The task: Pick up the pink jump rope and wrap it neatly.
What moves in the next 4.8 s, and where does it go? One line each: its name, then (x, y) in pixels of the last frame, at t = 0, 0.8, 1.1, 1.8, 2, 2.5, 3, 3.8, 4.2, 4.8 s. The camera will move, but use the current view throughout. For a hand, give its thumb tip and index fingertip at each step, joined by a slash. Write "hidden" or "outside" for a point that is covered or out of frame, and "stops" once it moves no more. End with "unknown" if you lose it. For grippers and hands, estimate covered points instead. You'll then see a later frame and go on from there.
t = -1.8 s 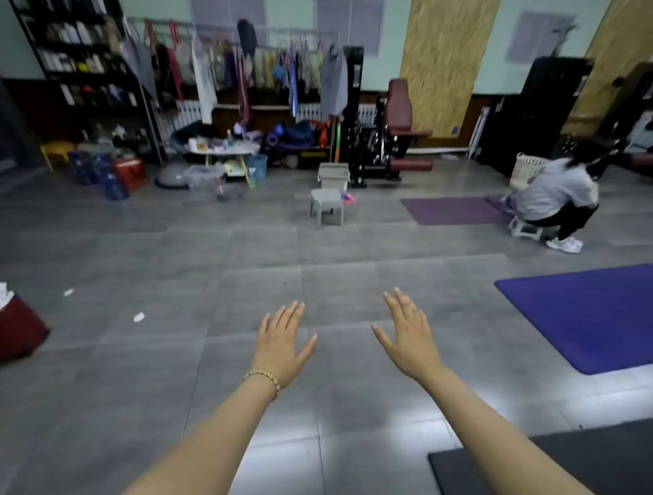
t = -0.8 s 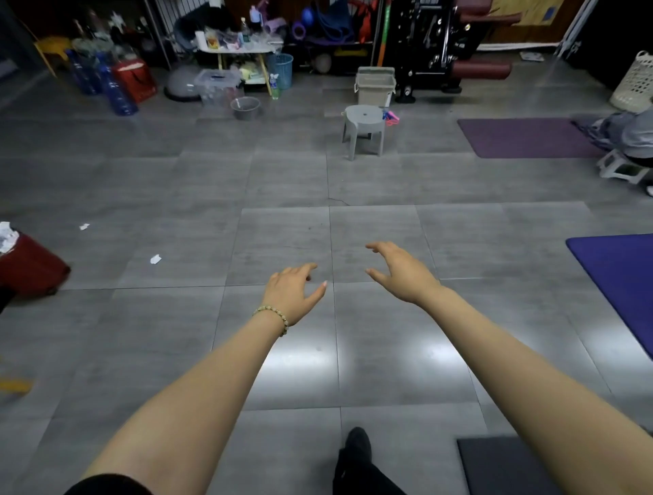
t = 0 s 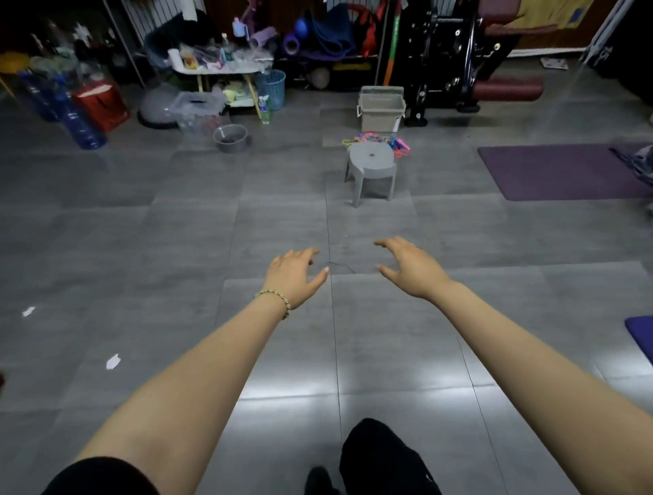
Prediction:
pink-handled jump rope with striped cord: (402, 145) (402, 145) (402, 145) (402, 145) (402, 145) (402, 145) (402, 145) (402, 145) (399, 143) (393, 124)
left hand: (326, 266)/(317, 250) (320, 97)/(315, 95) (311, 64)/(308, 64) (312, 30)/(310, 35) (313, 25)/(312, 30) (344, 14)/(343, 19) (372, 20)/(371, 24) (388, 87)/(386, 89) (386, 127)/(383, 129) (390, 108)/(390, 116)
right hand: (377, 263)/(376, 240) (354, 95)/(353, 86) (337, 60)/(338, 55) (334, 25)/(336, 27) (338, 23)/(340, 25) (364, 17)/(368, 16) (392, 24)/(397, 26) (400, 89)/(405, 91) (394, 132)/(399, 135) (391, 110)/(389, 114)

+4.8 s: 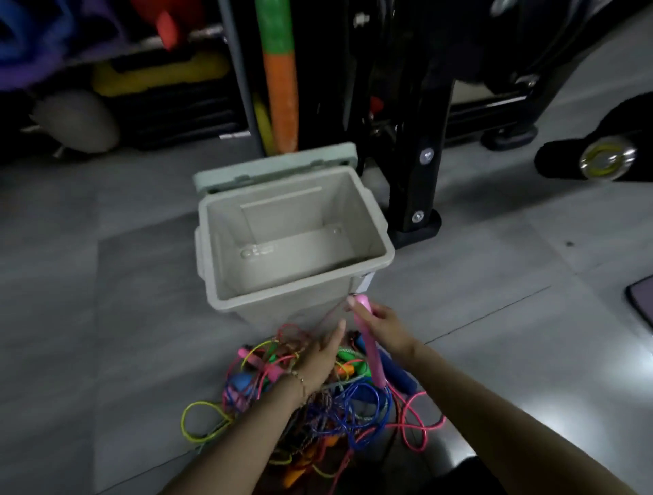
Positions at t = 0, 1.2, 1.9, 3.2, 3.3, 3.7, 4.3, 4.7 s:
pink-handled jump rope with striped cord: (369, 337) outside hidden outside outside hidden (64, 435) hidden

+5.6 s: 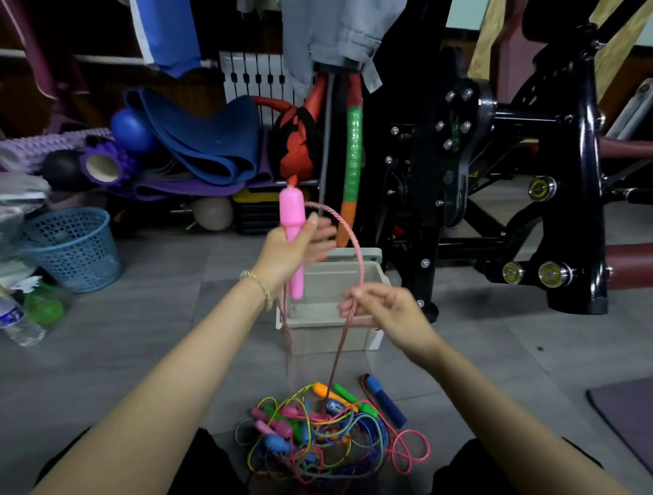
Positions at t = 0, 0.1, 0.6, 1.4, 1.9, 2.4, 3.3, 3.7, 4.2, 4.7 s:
pink-handled jump rope with striped cord: (294, 237) (308, 275) (304, 237) (304, 255) (323, 301) (297, 229) (307, 296) (309, 289) (315, 267) (329, 297)
left hand: (319, 219)/(330, 224) (332, 262)/(347, 268) (335, 229)/(340, 233) (337, 248)/(337, 249) (352, 306)/(351, 310) (327, 214)/(336, 220) (337, 295)/(333, 299) (338, 279)/(334, 285) (343, 247)/(339, 253) (333, 256)/(342, 268)
right hand: (354, 293)/(342, 300) (365, 264)/(353, 267) (332, 315)/(321, 315) (343, 296)/(331, 295) (361, 239)/(353, 241) (345, 301)/(335, 306) (352, 304)/(337, 307) (323, 344)/(339, 328) (340, 335)/(358, 319) (350, 295)/(355, 287)

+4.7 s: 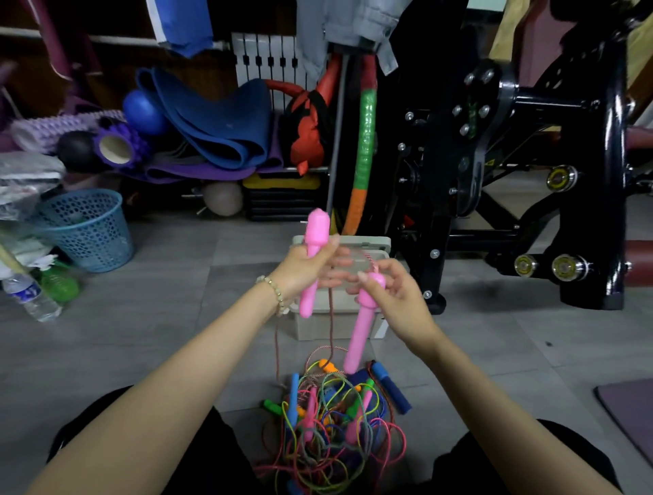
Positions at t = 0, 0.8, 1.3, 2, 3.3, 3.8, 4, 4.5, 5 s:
pink-handled jump rope with striped cord: (337, 281) (353, 310) (354, 296) (362, 296) (356, 285) (351, 292) (338, 276) (322, 243) (343, 262)
left hand: (342, 239)/(351, 252) (376, 315)/(387, 311) (373, 313)/(380, 306) (378, 329)/(384, 315) (367, 312)/(365, 321) (362, 320)/(366, 326) (352, 297)/(357, 306) (331, 251)/(338, 263) (359, 277)/(349, 294)
right hand: (358, 279)/(363, 271) (345, 286)/(347, 245) (350, 272)/(361, 244) (352, 273)/(359, 242) (346, 266)/(361, 226) (343, 277)/(351, 255) (353, 264)/(325, 279) (345, 280)/(352, 271) (345, 244)/(366, 246)

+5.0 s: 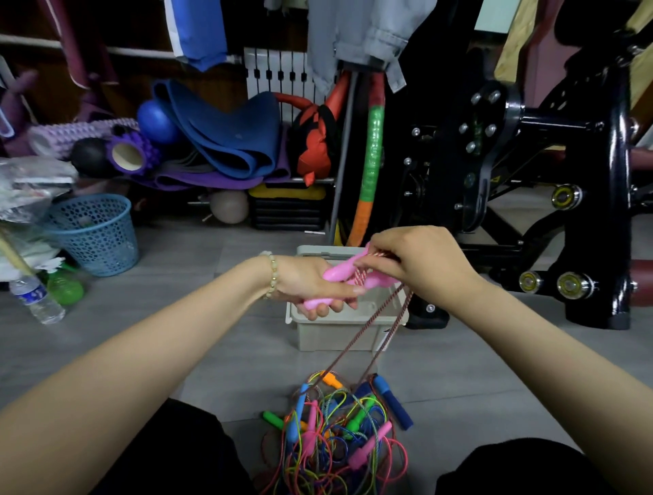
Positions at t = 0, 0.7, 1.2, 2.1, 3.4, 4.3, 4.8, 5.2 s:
pink-handled jump rope with striped cord: (352, 276) (379, 288) (384, 301) (352, 270) (352, 296) (365, 320) (353, 318) (339, 287)
left hand: (367, 291)/(356, 307) (375, 296)/(337, 304) (390, 296)/(348, 325) (358, 258)/(352, 286) (374, 306)/(354, 304) (367, 326)/(334, 312) (355, 302)/(330, 322) (333, 272)/(342, 264)
right hand: (355, 257)/(374, 260) (365, 271)/(381, 274) (365, 229)/(356, 265) (348, 292)/(340, 287) (349, 278)/(369, 290) (349, 300)/(371, 312) (358, 285)/(336, 292) (344, 315)/(347, 302)

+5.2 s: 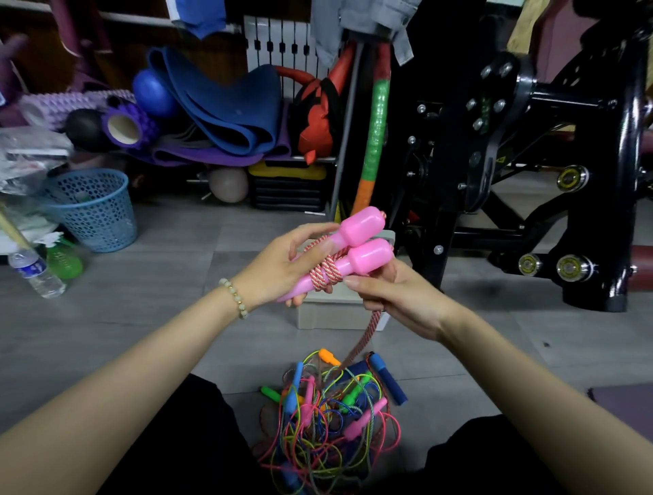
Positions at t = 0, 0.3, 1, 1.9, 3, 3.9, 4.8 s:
pink-handled jump rope with striped cord: (339, 259) (327, 254) (331, 267) (365, 260) (346, 237) (335, 240) (357, 255)
left hand: (334, 243)/(343, 236) (319, 235)/(330, 252) (349, 287)/(327, 272) (373, 267)/(353, 253) (355, 224)/(364, 215) (355, 253)/(351, 243) (368, 279)/(358, 254)
right hand: (344, 286)/(347, 274) (340, 286)/(335, 286) (339, 260)/(342, 280) (340, 225)/(357, 244) (395, 210)/(352, 216) (347, 236)/(351, 231) (347, 240)/(380, 242)

